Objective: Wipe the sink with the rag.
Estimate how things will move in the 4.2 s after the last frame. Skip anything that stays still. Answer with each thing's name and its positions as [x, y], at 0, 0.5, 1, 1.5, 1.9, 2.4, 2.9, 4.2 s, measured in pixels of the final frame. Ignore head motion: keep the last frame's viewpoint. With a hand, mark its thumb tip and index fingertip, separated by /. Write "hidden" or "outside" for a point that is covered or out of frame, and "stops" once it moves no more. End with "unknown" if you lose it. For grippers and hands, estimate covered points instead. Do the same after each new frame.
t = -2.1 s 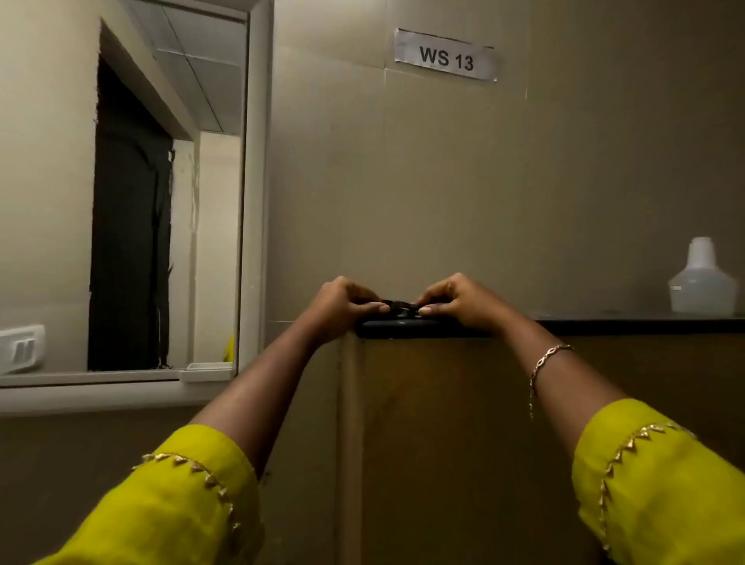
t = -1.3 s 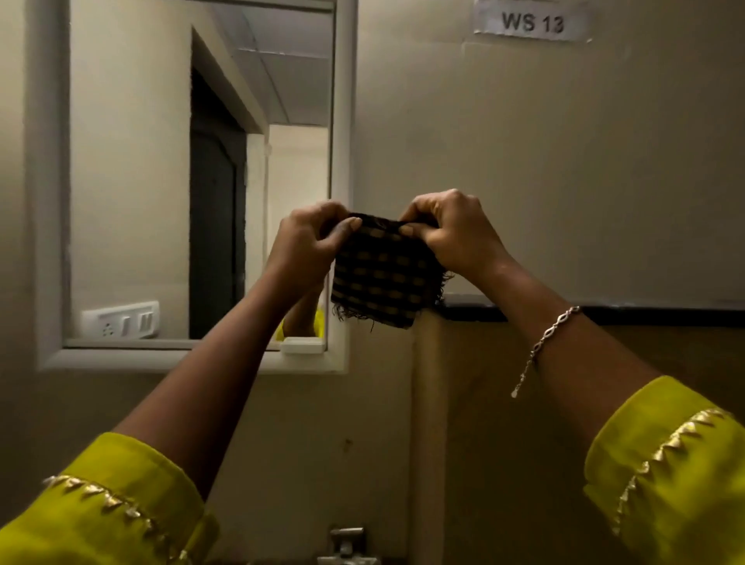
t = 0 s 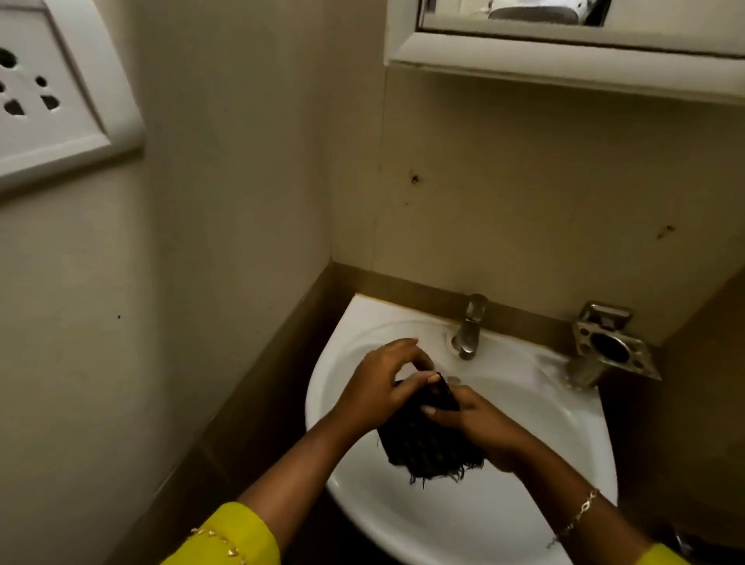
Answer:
black and beige checked rag: [428, 433] [421, 400] [422, 343] [424, 329] [429, 339] [381, 316] [353, 321] [348, 339]
left hand: [439, 370]/[428, 368] [351, 411]/[328, 368] [337, 412]/[326, 368] [331, 442]/[324, 389] [336, 447]/[324, 393] [344, 442]/[329, 392] [338, 441]/[327, 390] [341, 402]/[320, 376]
right hand: [420, 402]/[404, 396] [415, 383]/[409, 378] [397, 367]/[412, 333] [401, 330]/[411, 323] [413, 346]/[424, 333] [360, 320]/[370, 309] [326, 328]/[331, 311] [337, 331]/[333, 324]

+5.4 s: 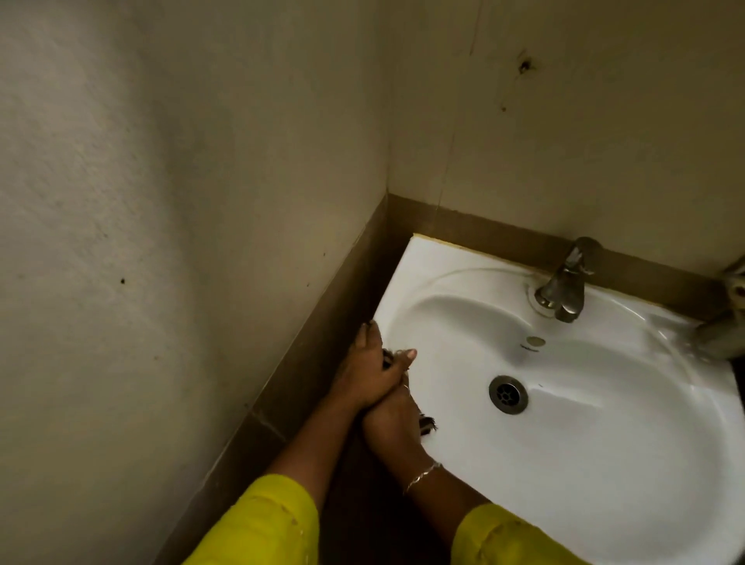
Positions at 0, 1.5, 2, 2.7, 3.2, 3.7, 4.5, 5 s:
black and beige checked rag: [402, 394] [599, 563] [702, 547] [709, 520] [711, 459] [694, 392] [651, 326] [602, 309]
left hand: [412, 349]/[373, 317] [505, 461]/[444, 429] [500, 460]/[440, 436] [498, 466]/[437, 437] [511, 460]/[449, 416] [505, 456]/[442, 418] [490, 436]/[438, 453] [486, 431]/[441, 451]
right hand: [360, 377]/[371, 347] [591, 564]/[562, 531] outside/[651, 524] [675, 512]/[710, 472] [683, 454]/[727, 412] [675, 396]/[692, 359] [631, 335]/[658, 329] [580, 327]/[584, 314]

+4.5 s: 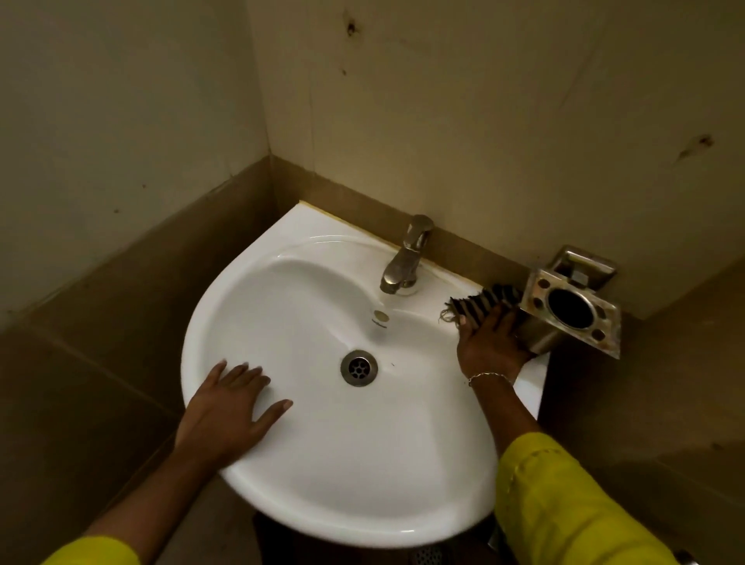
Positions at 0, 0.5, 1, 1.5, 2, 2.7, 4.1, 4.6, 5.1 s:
black and beige checked rag: [487, 315] [447, 293] [408, 308] [360, 263] [305, 259] [233, 286] [236, 421] [265, 475] [371, 503]
left hand: [288, 389]/[256, 406] [284, 384]/[258, 404] [277, 379]/[260, 393] [268, 374]/[258, 358] [248, 362]/[233, 332] [249, 366]/[205, 321] [259, 372]/[255, 335] [283, 373]/[259, 338] [277, 376]/[255, 338]
right hand: [463, 319]/[498, 320] [418, 305]/[438, 298] [390, 332]/[395, 300] [342, 278]/[354, 244] [291, 304]/[296, 265] [201, 300]/[226, 260] [172, 460]/[199, 395] [249, 522]/[263, 423] [359, 552]/[335, 476]

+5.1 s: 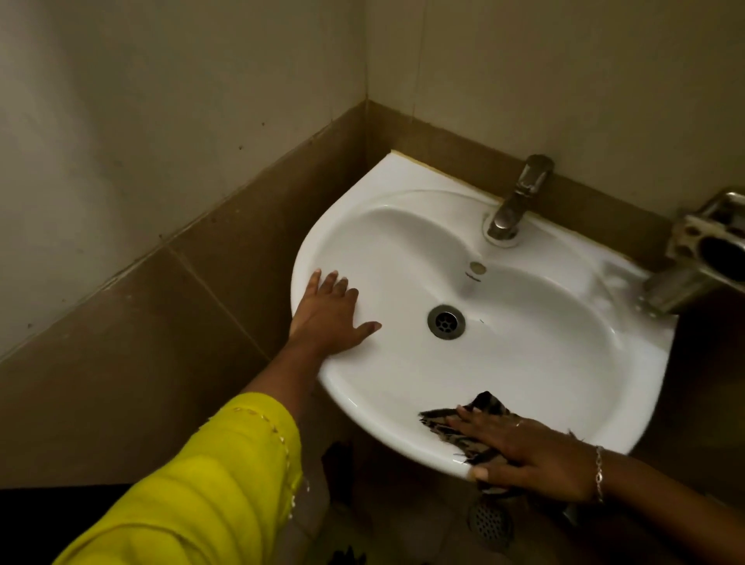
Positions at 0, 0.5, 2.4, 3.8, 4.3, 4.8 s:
black and beige checked rag: [487, 440] [596, 378] [372, 373] [362, 286] [396, 386] [557, 365]
left hand: [376, 319]/[352, 283] [378, 317]/[354, 283] [362, 280]/[350, 259] [366, 283]/[349, 257] [368, 287]/[347, 261] [370, 289]/[348, 263]
right hand: [483, 481]/[442, 414] [578, 391]/[579, 388] [359, 394]/[344, 354] [356, 309]/[366, 284] [378, 409]/[369, 363] [548, 399]/[539, 387]

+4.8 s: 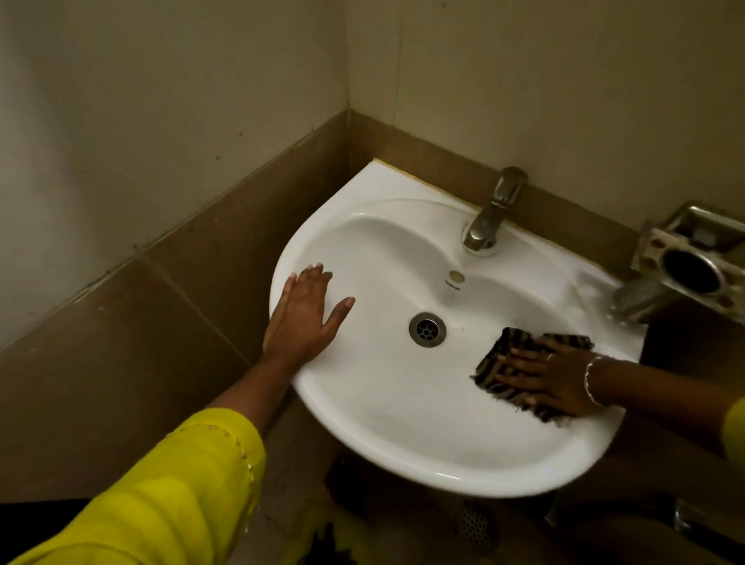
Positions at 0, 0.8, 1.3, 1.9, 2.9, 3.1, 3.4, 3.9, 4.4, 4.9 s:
black and beige checked rag: [533, 372] [491, 348] [360, 372] [376, 264] [448, 348] [466, 351] [452, 367] [431, 310] [394, 259] [440, 297]
right hand: [523, 406]/[516, 393] [524, 408]/[479, 357] [350, 391]/[338, 356] [370, 281]/[362, 244] [454, 377]/[443, 358] [454, 372]/[442, 336] [450, 337]/[441, 346] [421, 306]/[423, 287] [392, 276]/[363, 255] [455, 306]/[426, 292]

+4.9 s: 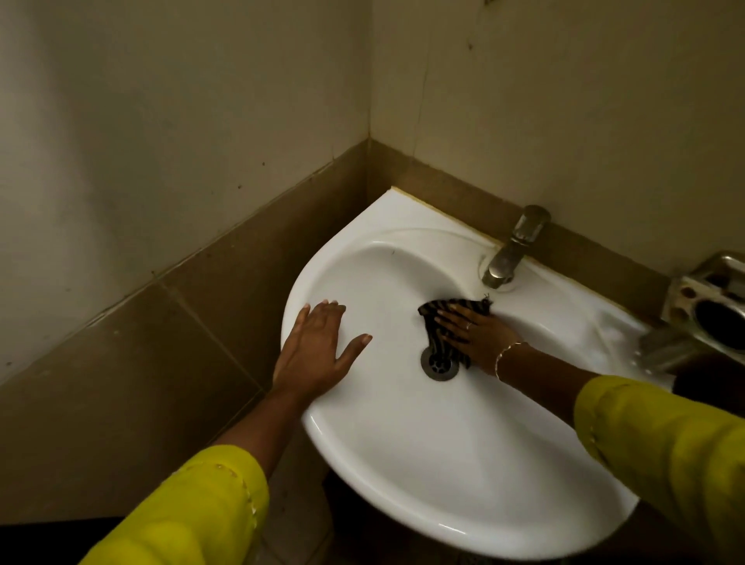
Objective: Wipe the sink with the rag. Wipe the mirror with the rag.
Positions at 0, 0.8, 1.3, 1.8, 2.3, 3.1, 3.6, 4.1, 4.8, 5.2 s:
black and beige checked rag: [454, 330] [429, 410] [377, 377] [409, 262] outside hidden hidden hidden hidden hidden
left hand: [370, 334]/[341, 306] [374, 338]/[345, 309] [364, 327]/[346, 311] [402, 239]/[381, 176] outside unknown
right hand: [470, 341]/[440, 324] [419, 433]/[419, 399] [392, 361]/[364, 365] [431, 261]/[393, 245] outside unknown

